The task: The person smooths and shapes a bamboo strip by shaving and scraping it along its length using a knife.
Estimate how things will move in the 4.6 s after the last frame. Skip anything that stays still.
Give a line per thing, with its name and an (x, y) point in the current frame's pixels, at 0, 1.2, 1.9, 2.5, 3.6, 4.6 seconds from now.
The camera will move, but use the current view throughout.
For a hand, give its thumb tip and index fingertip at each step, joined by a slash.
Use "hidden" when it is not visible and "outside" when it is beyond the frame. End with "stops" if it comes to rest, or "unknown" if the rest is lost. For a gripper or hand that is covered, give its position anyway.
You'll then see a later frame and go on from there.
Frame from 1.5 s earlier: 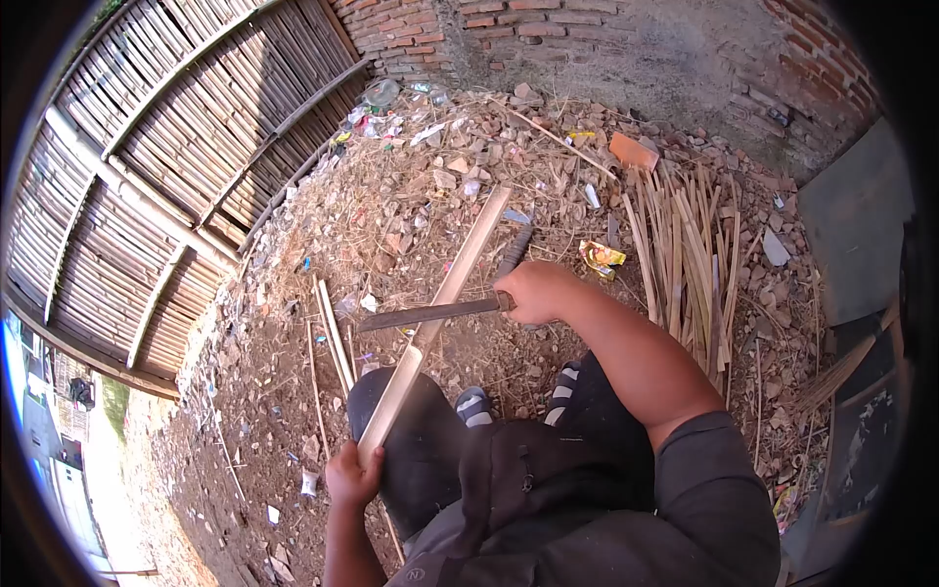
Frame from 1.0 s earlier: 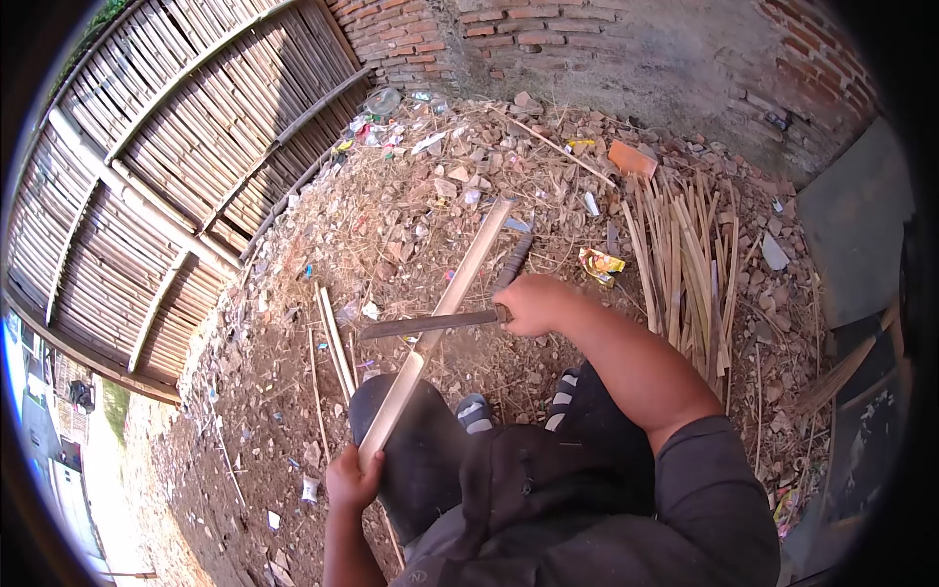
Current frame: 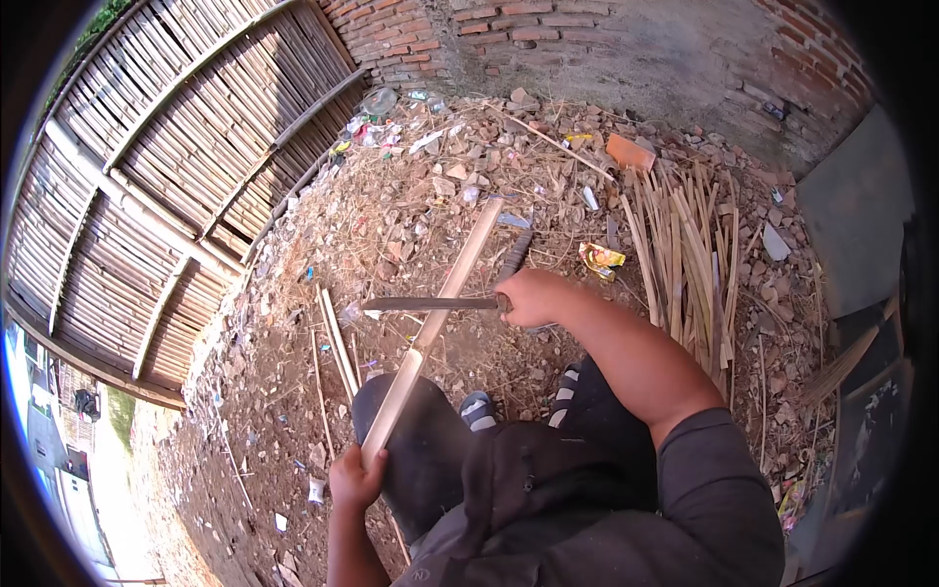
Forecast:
long knife: (459, 304) (457, 313) (473, 267) (468, 276) (461, 279) (468, 262)
right hand: (509, 319)/(508, 304) (510, 322)/(510, 308) (512, 295)/(515, 279) (519, 298)/(517, 287) (513, 302)/(509, 291) (517, 293)/(515, 279)

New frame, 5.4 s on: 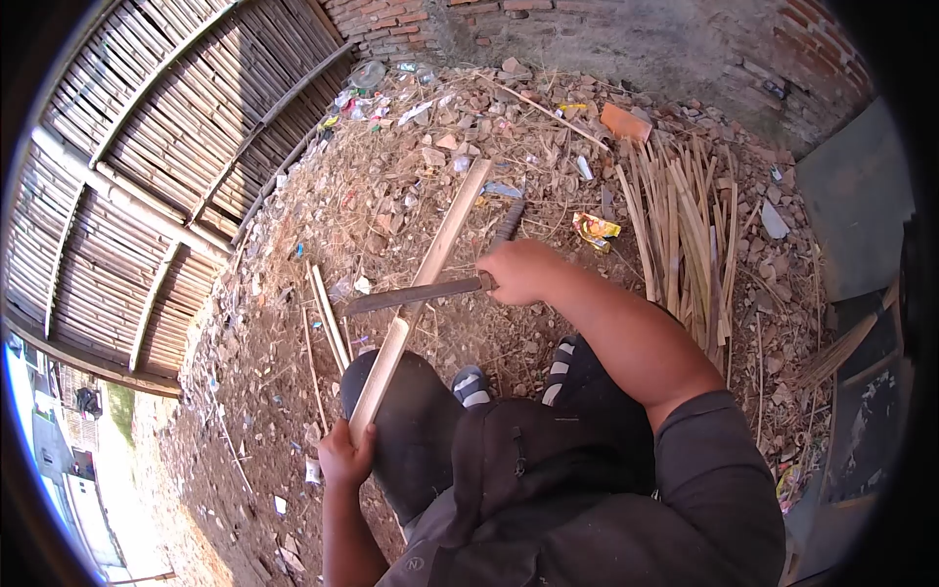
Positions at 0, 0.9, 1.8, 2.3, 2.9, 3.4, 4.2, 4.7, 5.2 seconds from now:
long knife: (445, 289) (457, 238) (436, 290) (439, 266) (450, 246) (441, 269) stops
right hand: (496, 294)/(494, 276) (499, 269)/(499, 249) (495, 292)/(489, 279) (494, 286)/(496, 270) (495, 271)/(499, 255) (496, 283)/(497, 270) (496, 288)/(498, 275) stops

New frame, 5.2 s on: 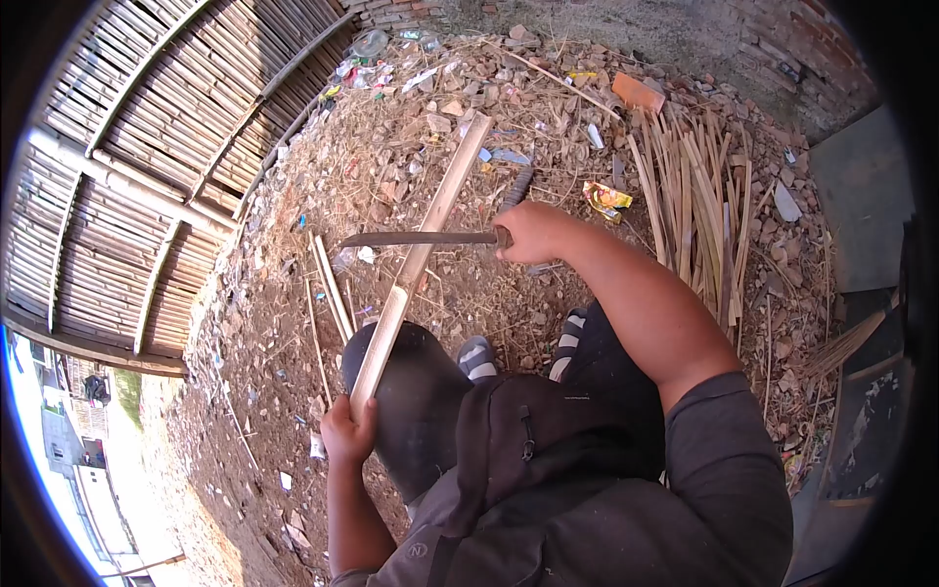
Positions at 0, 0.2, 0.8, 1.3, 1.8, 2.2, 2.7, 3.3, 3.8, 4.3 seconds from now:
long knife: (448, 238) (444, 237) (469, 203) (474, 193) (473, 187) (458, 223) (462, 202) (439, 255) (446, 244) (451, 229)
left hand: (372, 399)/(352, 418) (372, 398)/(353, 418) (372, 400)/(351, 417) (371, 400)/(350, 417) (373, 405)/(352, 414) (365, 439)/(367, 430) (364, 436)/(365, 423) (372, 435)/(371, 423) stops
right hand: (499, 257)/(504, 240) (504, 253)/(506, 236) (519, 240)/(516, 221) (518, 234)/(526, 215) (515, 225)/(524, 211) (511, 256)/(510, 236) (510, 242)/(517, 225) (498, 273)/(500, 252) (505, 268)/(507, 245) (507, 258)/(514, 238)

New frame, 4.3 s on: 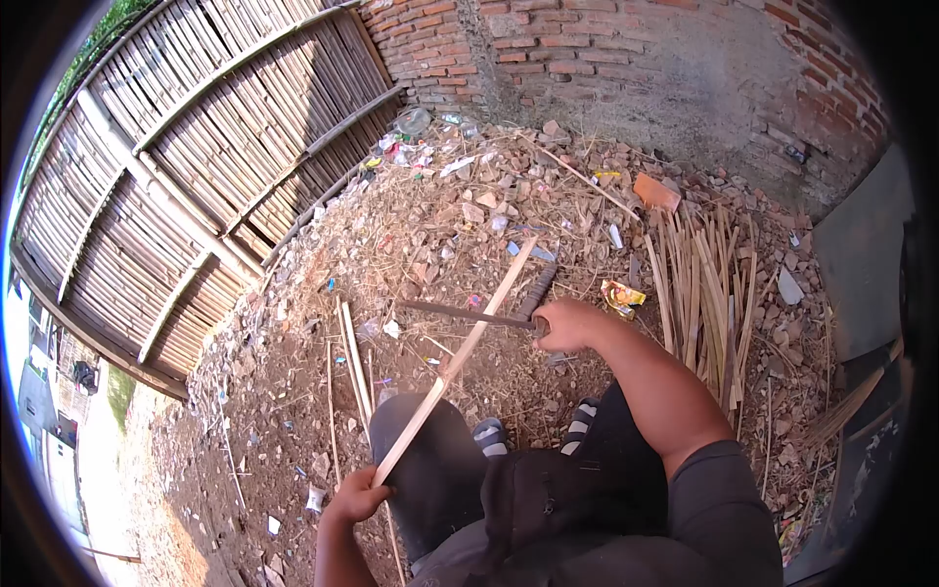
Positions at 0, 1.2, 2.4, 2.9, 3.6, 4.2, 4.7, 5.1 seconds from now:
long knife: (489, 318) (500, 288) (484, 327) (512, 269) (502, 299) (487, 348) stops
left hand: (390, 491)/(387, 484) (383, 493)/(378, 483) (382, 491)/(376, 485) (381, 494)/(374, 488) (391, 502)/(379, 495) (394, 517)/(388, 501) (393, 514)/(391, 515) (400, 509)/(391, 511)
right hand: (536, 349)/(543, 332) (537, 335)/(541, 325) (527, 352)/(527, 335) (543, 323)/(550, 302) (550, 331)/(558, 311) (534, 359)/(545, 343) (532, 364)/(544, 348) (533, 364)/(537, 345)

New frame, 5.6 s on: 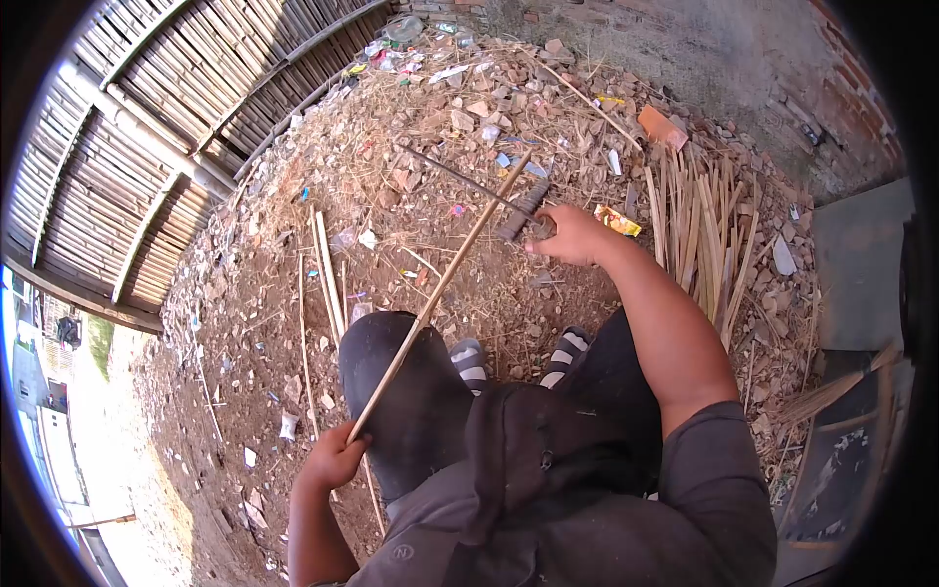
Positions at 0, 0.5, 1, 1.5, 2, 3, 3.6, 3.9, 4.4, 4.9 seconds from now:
long knife: (491, 194) (479, 229) (471, 255) (464, 271) (470, 254) (488, 214) (492, 209) (471, 254) (462, 267) (458, 264)
right hand: (528, 252)/(536, 227) (526, 264)/(528, 242) (524, 282)/(527, 262) (526, 292)/(524, 274) (523, 280)/(527, 257) (534, 261)/(538, 246) (531, 258)/(536, 239) (528, 280)/(531, 260) (519, 293)/(521, 270) (517, 286)/(517, 270)

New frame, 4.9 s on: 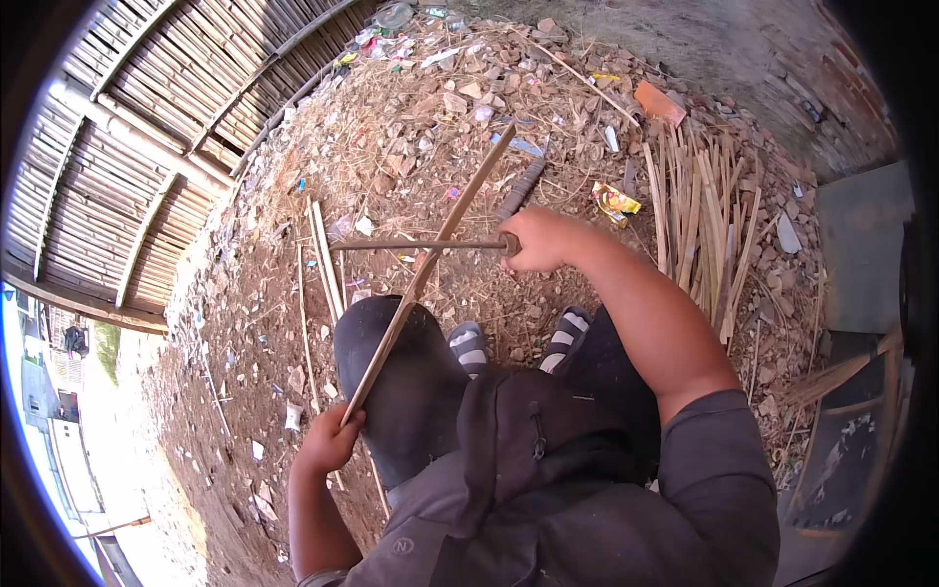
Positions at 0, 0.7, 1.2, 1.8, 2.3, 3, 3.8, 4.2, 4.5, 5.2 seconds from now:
flat bamboo strip: (412, 293) (413, 287) (420, 282) (440, 304) (422, 286) (395, 178) (458, 41) (534, 36) (542, 50) (481, 117)
long knife: (448, 245) (465, 208) (468, 182) (539, 108) (460, 216) (469, 166) (573, 81) (617, 69) (585, 77) (450, 204)
left hand: (361, 417)/(359, 427) (361, 415)/(356, 426) (363, 416)/(357, 423) (343, 412)/(329, 416) (267, 340)/(254, 336) (208, 211)/(166, 132) (567, 251)/(551, 217) (563, 228)/(554, 200) (497, 226)/(490, 221) (399, 287)/(377, 280)
right hand: (509, 266)/(509, 249) (516, 240)/(522, 221) (526, 215)/(528, 194) (569, 172)/(587, 162) (509, 276)/(527, 238) (516, 237)/(535, 207) (525, 177)/(545, 169) (547, 163)/(570, 164) (582, 147)/(607, 159) (522, 219)/(533, 202)

